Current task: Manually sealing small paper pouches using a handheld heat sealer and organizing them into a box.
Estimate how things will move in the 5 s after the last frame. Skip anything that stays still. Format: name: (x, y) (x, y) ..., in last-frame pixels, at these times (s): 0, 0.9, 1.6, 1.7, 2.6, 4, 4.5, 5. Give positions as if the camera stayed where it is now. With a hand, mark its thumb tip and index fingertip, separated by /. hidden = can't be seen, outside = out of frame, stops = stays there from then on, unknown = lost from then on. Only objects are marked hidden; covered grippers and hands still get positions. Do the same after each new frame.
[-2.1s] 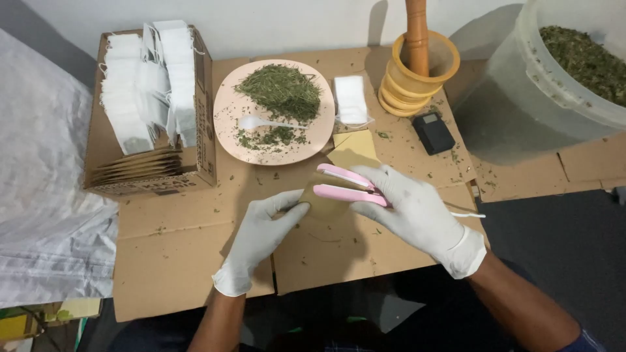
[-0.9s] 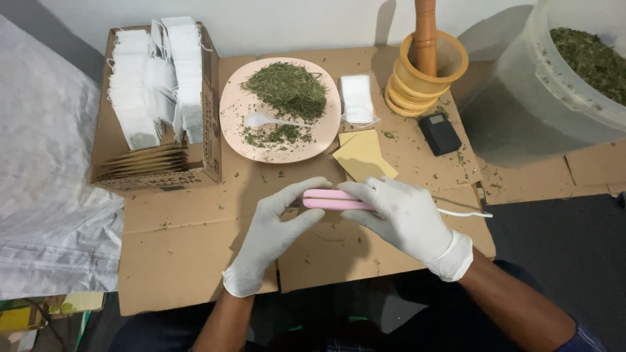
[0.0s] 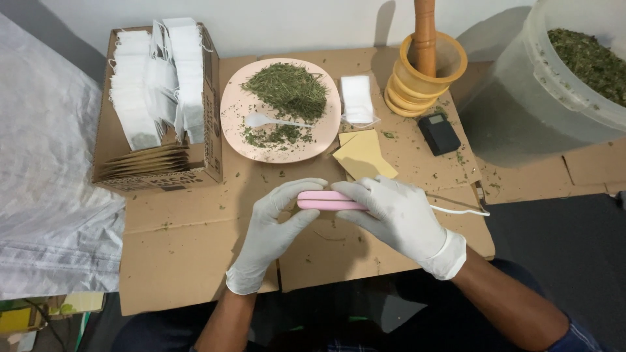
pink handheld heat sealer: (347, 201) (341, 195) (340, 192) (340, 192) (350, 173) (358, 182) stops
brown paper pouch: (326, 212) (322, 208) (320, 205) (321, 205) (325, 195) (332, 200) stops
left hand: (323, 210)/(323, 185) (317, 204)/(317, 180) (317, 203)/(315, 178) (317, 202)/(316, 176) (305, 188)/(311, 176) (301, 195)/(315, 187) (305, 196)/(319, 189) (311, 196)/(325, 189)
right hand: (342, 210)/(340, 193) (335, 205)/(335, 188) (334, 202)/(331, 182) (335, 201)/(331, 181) (349, 181)/(340, 160) (356, 190)/(346, 178) (360, 189)/(349, 180) (356, 186)/(349, 171)

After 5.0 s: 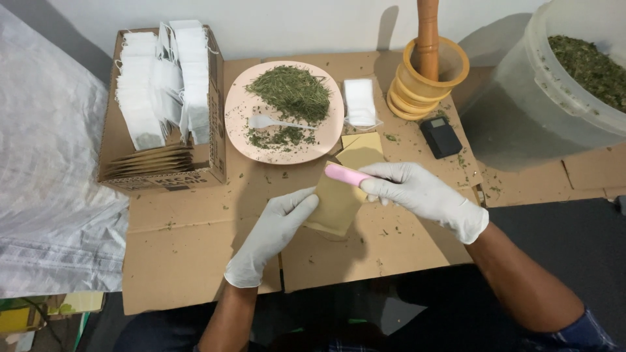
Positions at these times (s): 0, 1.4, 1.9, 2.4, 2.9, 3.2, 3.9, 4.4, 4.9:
pink handheld heat sealer: (364, 180) (361, 181) (361, 181) (361, 181) (379, 166) (422, 147) (413, 160) (419, 171) (419, 171)
brown paper pouch: (335, 201) (331, 207) (331, 207) (332, 207) (326, 199) (319, 190) (314, 183) (308, 169) (305, 167)
left hand: (316, 196)/(330, 190) (315, 192)/(327, 182) (317, 192)/(330, 183) (316, 193)/(329, 184) (309, 189)/(318, 182) (304, 177)/(311, 171) (295, 174)/(310, 168) (285, 178)/(300, 167) (281, 179)/(293, 169)
right hand: (360, 186)/(354, 173) (356, 188)/(347, 164) (357, 188)/(350, 165) (357, 189)/(349, 167) (364, 176)/(367, 142) (412, 162)/(430, 133) (402, 172)/(423, 146) (353, 177)/(350, 162) (330, 175)/(330, 175)

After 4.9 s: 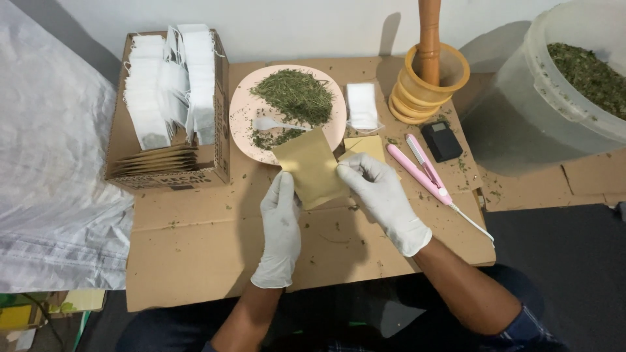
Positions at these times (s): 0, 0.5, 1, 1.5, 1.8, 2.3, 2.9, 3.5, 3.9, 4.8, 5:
brown paper pouch: (310, 168) (309, 183) (285, 176) (146, 123) (156, 132) (166, 143) (172, 141) stops
white tea bag with string: hidden hidden hidden hidden hidden hidden hidden (182, 109) (251, 137) (360, 197) (364, 197)
left hand: (287, 179)/(299, 169) (306, 192)/(311, 171) (258, 179)/(277, 174) (115, 123)/(123, 110) (133, 130)/(142, 118) (141, 142)/(156, 148) (158, 106)/(155, 112) (178, 97)/(172, 102) (240, 137)/(248, 133) (340, 203)/(344, 160) (356, 196)/(354, 199)
right hand: (335, 175)/(336, 175) (315, 188)/(327, 185) (298, 182)/(300, 169) (346, 170)/(343, 158) (351, 176)/(348, 166) (335, 194)/(331, 187) (306, 213)/(301, 207) (308, 214)/(303, 209) (330, 184)/(325, 157) (359, 190)/(354, 181) (363, 189)/(358, 180)

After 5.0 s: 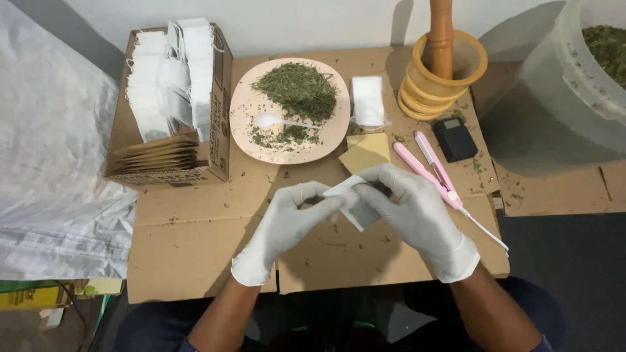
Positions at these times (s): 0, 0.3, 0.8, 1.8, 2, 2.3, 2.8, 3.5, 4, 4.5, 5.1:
pink handheld heat sealer: (432, 173) (432, 173) (432, 173) (437, 165) (410, 192) (376, 208) (359, 211) (357, 213) (354, 213) (358, 211) (365, 206)
white tea bag with string: (354, 202) (355, 198) (337, 194) (309, 194) (312, 194) (323, 206) (331, 208) (330, 212) (327, 211) (333, 205) (341, 216)
left hand: (345, 202)/(344, 204) (322, 184)/(331, 192) (305, 178)/(315, 194) (286, 181)/(295, 198) (288, 182)/(294, 199) (302, 192)/(309, 205) (304, 195)/(309, 211) (307, 194)/(314, 212) (301, 190)/(310, 208) (298, 186)/(305, 205) (326, 212)/(329, 208)
right hand: (354, 194)/(349, 184) (362, 185)/(357, 175) (351, 193)/(349, 179) (426, 180)/(444, 155) (401, 212)/(396, 177) (373, 230)/(367, 189) (358, 229)/(351, 198) (355, 228)/(349, 200) (353, 227)/(350, 200) (358, 224)/(353, 199) (366, 218)/(359, 189)

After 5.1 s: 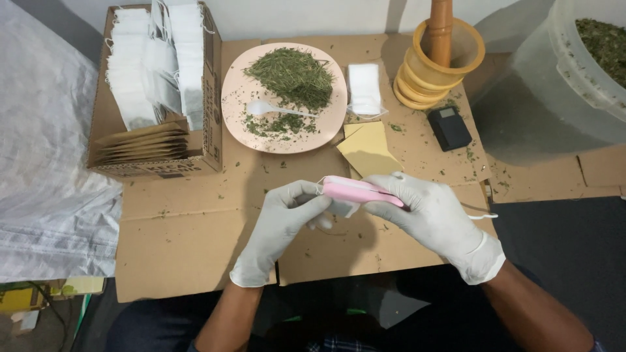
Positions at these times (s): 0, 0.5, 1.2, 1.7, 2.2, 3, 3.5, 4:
pink handheld heat sealer: (369, 194) (370, 193) (379, 179) (382, 179) (379, 179) (375, 192) (370, 197) (368, 197)
white tea bag with string: (344, 203) (345, 203) (348, 184) (348, 184) (344, 187) (339, 199) (335, 204) (334, 204)
left hand: (329, 200)/(331, 196) (329, 199)/(333, 197) (276, 165)/(311, 165) (288, 172)/(292, 156) (309, 184)/(316, 162) (303, 180)/(313, 182) (293, 171)/(301, 176) (293, 171)/(299, 177)
right hand: (370, 205)/(362, 176) (372, 204)/(363, 179) (380, 190)/(373, 169) (380, 190)/(374, 170) (380, 192)/(372, 168) (377, 206)/(367, 183) (372, 211)/(361, 186) (368, 210)/(358, 190)

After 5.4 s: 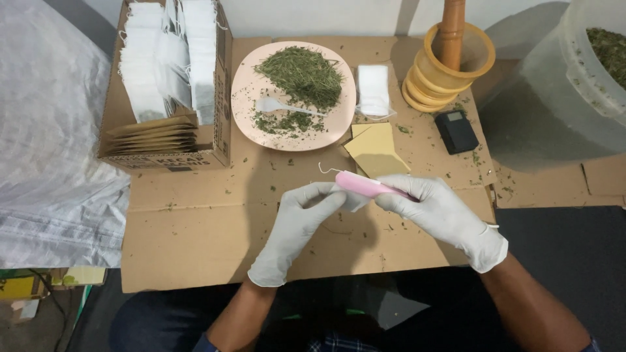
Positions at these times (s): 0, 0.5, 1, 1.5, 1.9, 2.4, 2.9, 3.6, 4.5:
pink handheld heat sealer: (380, 190) (380, 189) (378, 187) (375, 186) (374, 185) (373, 184) (372, 182) (371, 182) (437, 154)
white tea bag with string: (355, 199) (352, 201) (350, 198) (349, 199) (348, 198) (347, 197) (345, 195) (345, 195) (329, 178)
left hand: (349, 195)/(350, 191) (349, 196)/(350, 196) (349, 198)/(351, 194) (349, 197)/(348, 195) (348, 195)/(349, 195) (349, 194)/(347, 196) (346, 191)/(346, 195) (345, 192)/(345, 194) (329, 182)/(332, 182)
right hand: (379, 201)/(371, 182) (377, 201)/(370, 180) (375, 198)/(368, 178) (372, 196)/(365, 175) (373, 194)/(366, 172) (374, 191)/(365, 169) (371, 190)/(364, 168) (370, 189)/(362, 169) (429, 169)/(447, 142)

